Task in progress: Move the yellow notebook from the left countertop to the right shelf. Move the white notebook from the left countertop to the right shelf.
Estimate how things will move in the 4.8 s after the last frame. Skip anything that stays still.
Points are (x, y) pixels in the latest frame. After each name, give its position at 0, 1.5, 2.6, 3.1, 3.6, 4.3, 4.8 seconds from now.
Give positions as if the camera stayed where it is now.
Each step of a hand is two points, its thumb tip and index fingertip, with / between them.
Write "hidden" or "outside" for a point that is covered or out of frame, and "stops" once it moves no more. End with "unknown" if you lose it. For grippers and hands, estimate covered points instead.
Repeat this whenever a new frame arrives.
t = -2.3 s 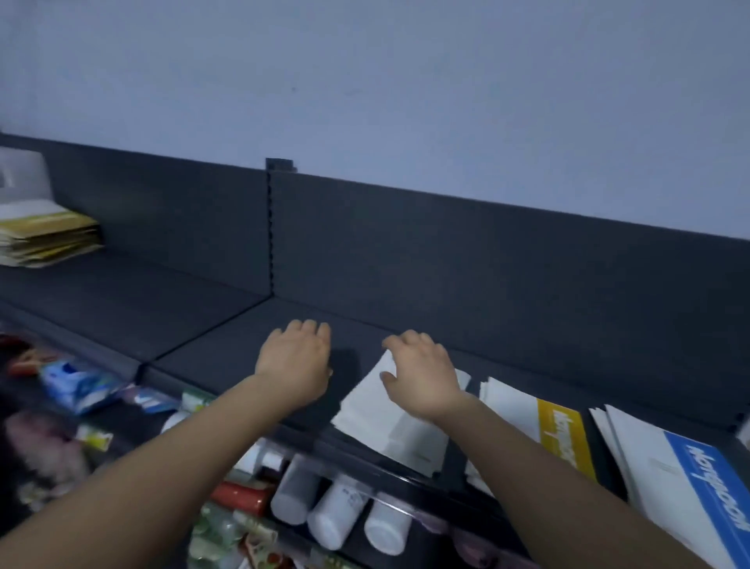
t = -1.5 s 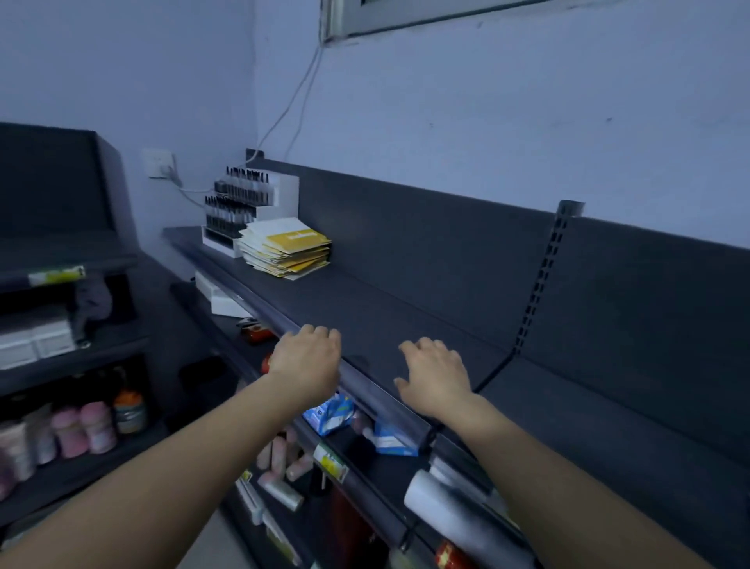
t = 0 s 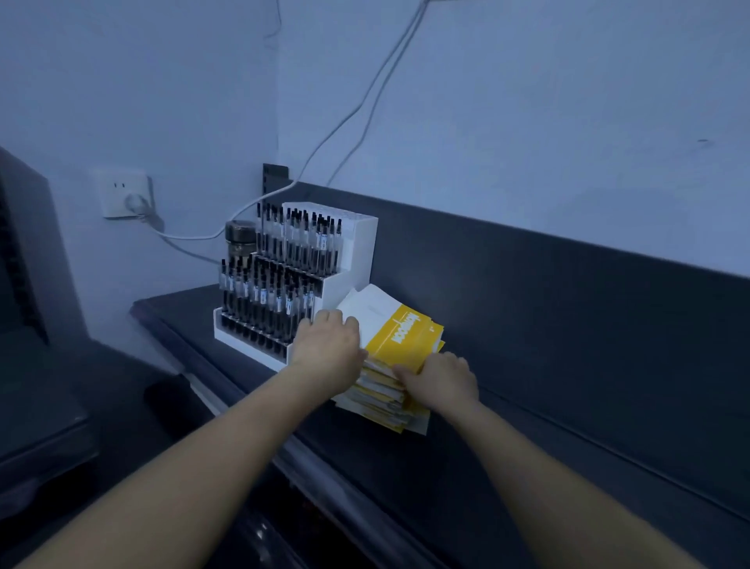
yellow and white notebooks: (387, 326) (473, 349) outside hidden hidden hidden hidden
left hand: (366, 342)/(348, 325) (424, 352)/(415, 354) outside unknown
right hand: (395, 363)/(425, 376) (514, 377)/(511, 363) outside unknown

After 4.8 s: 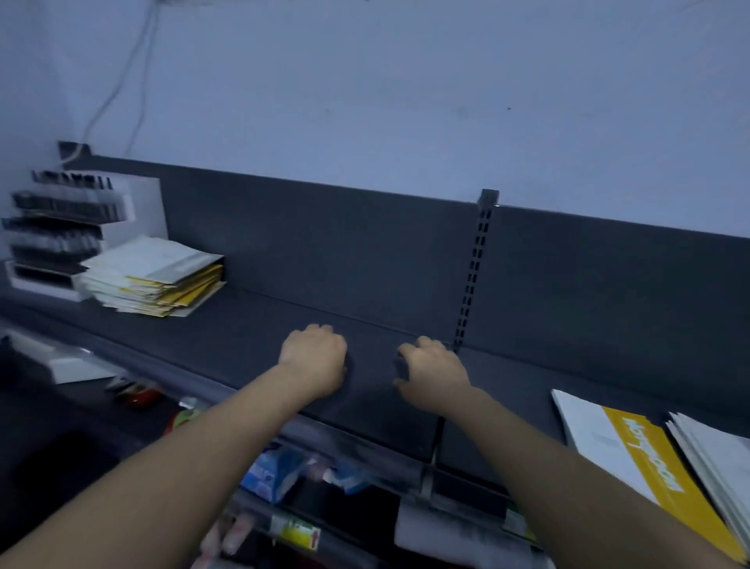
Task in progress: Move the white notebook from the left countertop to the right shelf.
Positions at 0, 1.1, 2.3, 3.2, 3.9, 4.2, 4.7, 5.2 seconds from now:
white and grey notebooks: (152, 258) (152, 258) (161, 259) (178, 259) (170, 261) (173, 264) (198, 250) (285, 291)
left hand: (344, 359)/(333, 343) (114, 275)/(107, 270) (147, 281)/(131, 265) (147, 243)/(148, 267) (139, 259)/(126, 264) (145, 261)/(141, 267) (167, 251)/(176, 260) (255, 292)/(262, 299)
right hand: (393, 375)/(401, 351) (164, 287)/(179, 282) (158, 266)/(186, 271) (204, 267)/(203, 267) (189, 264)/(199, 267) (194, 266)/(206, 270) (209, 249)/(208, 247) (302, 288)/(301, 288)

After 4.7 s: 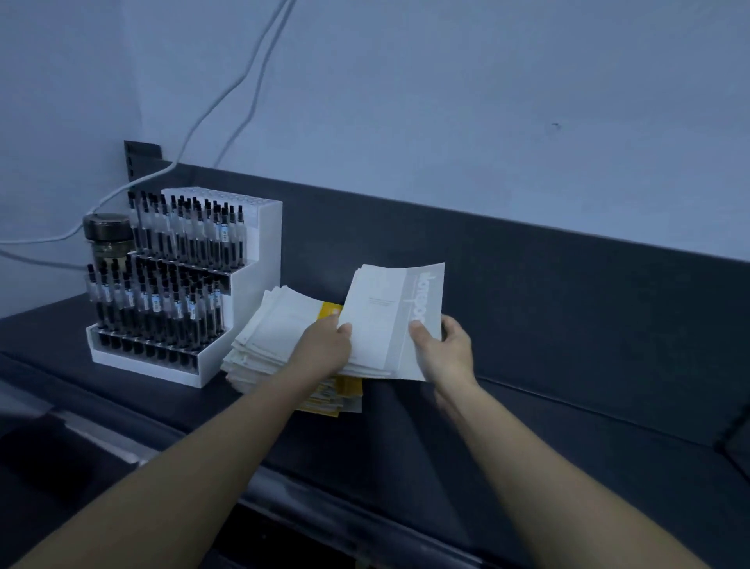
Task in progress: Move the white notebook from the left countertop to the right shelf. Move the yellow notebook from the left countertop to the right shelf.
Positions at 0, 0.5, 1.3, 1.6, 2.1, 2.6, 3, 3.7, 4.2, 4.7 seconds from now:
white and grey notebooks: (391, 320) (577, 405) outside outside outside stops
yellow and white notebooks: (293, 325) (293, 325) (293, 325) (293, 325) (293, 325) (293, 325) (293, 325) (306, 328) (301, 324) (326, 320)
left hand: (342, 319)/(341, 327) (511, 398)/(506, 402) outside outside outside/(747, 540) (483, 463)/(456, 439) (314, 410)/(298, 393) (283, 331)/(252, 323) (265, 312)/(249, 308) (284, 310)/(283, 315)
right hand: (415, 322)/(418, 320) (626, 409)/(620, 407) outside outside outside (565, 488)/(557, 454) (387, 430)/(392, 407) (313, 352)/(333, 353) (309, 344)/(332, 346) (362, 332)/(366, 349)

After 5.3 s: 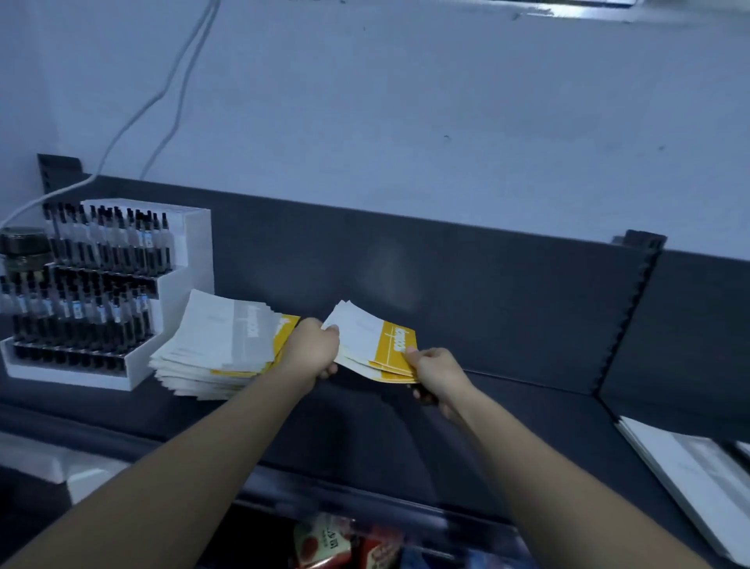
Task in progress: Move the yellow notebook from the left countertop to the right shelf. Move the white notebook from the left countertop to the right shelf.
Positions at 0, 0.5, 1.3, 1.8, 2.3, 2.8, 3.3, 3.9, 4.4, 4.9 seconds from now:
yellow and white notebooks: (370, 343) (541, 386) outside outside outside outside stops
left hand: (330, 326)/(334, 341) (508, 375)/(510, 386) (742, 452)/(729, 449) outside outside (685, 488)/(649, 454) (434, 481)/(407, 447) (253, 400)/(235, 384) (219, 339)/(190, 332) (211, 332)/(175, 322)
right hand: (408, 346)/(406, 367) (599, 394)/(596, 406) outside outside outside (740, 488)/(709, 451) (493, 482)/(477, 440) (318, 403)/(323, 385) (257, 344)/(272, 337) (236, 335)/(245, 315)

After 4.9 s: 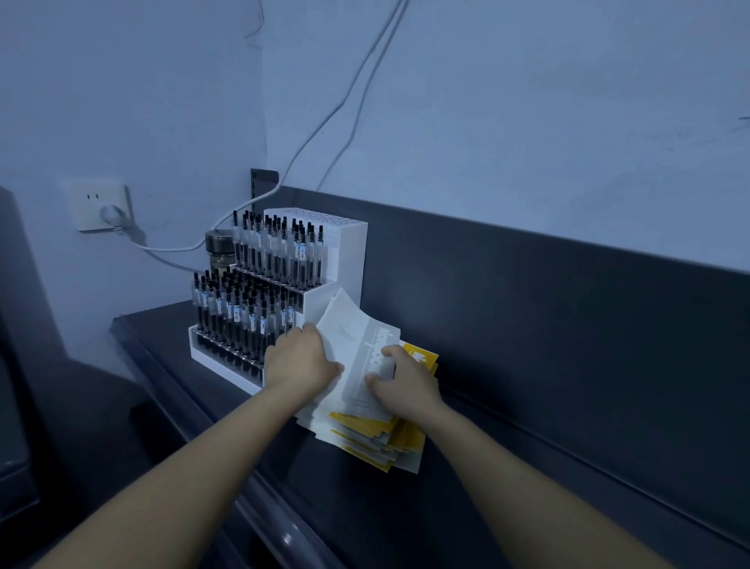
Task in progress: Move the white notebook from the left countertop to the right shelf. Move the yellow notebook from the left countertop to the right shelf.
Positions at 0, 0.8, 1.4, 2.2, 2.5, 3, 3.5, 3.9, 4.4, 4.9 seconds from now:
white and grey notebooks: (355, 352) (417, 374) (721, 561) hidden hidden hidden hidden hidden hidden hidden
left hand: (342, 362)/(312, 341) (379, 358)/(379, 348) (639, 527)/(649, 489) unknown
right hand: (367, 371)/(382, 347) (453, 387)/(460, 414) outside unknown

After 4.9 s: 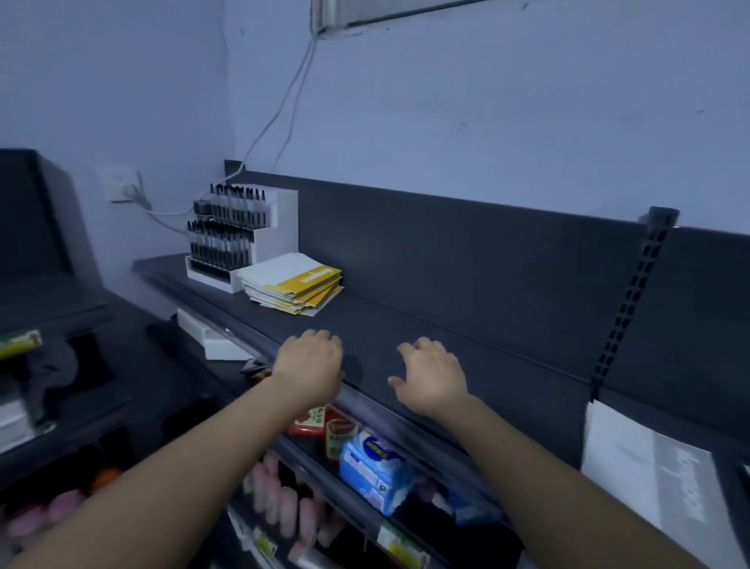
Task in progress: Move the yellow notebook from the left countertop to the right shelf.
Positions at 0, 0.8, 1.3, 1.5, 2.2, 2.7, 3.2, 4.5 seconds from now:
yellow and white notebooks: (289, 273) (289, 273) (293, 272) (290, 270) (296, 275) (299, 279) (302, 271) (434, 323)
left hand: (347, 364)/(334, 344) (268, 285)/(261, 279) (271, 271)/(258, 265) (268, 269)/(256, 260) (281, 275)/(266, 269) (289, 280)/(276, 275) (284, 265)/(281, 262) (402, 322)/(413, 313)
right hand: (389, 373)/(400, 350) (293, 296)/(306, 289) (285, 287)/(298, 291) (281, 285)/(289, 281) (291, 284)/(306, 276) (312, 275)/(330, 275) (321, 273)/(325, 283) (456, 338)/(457, 337)

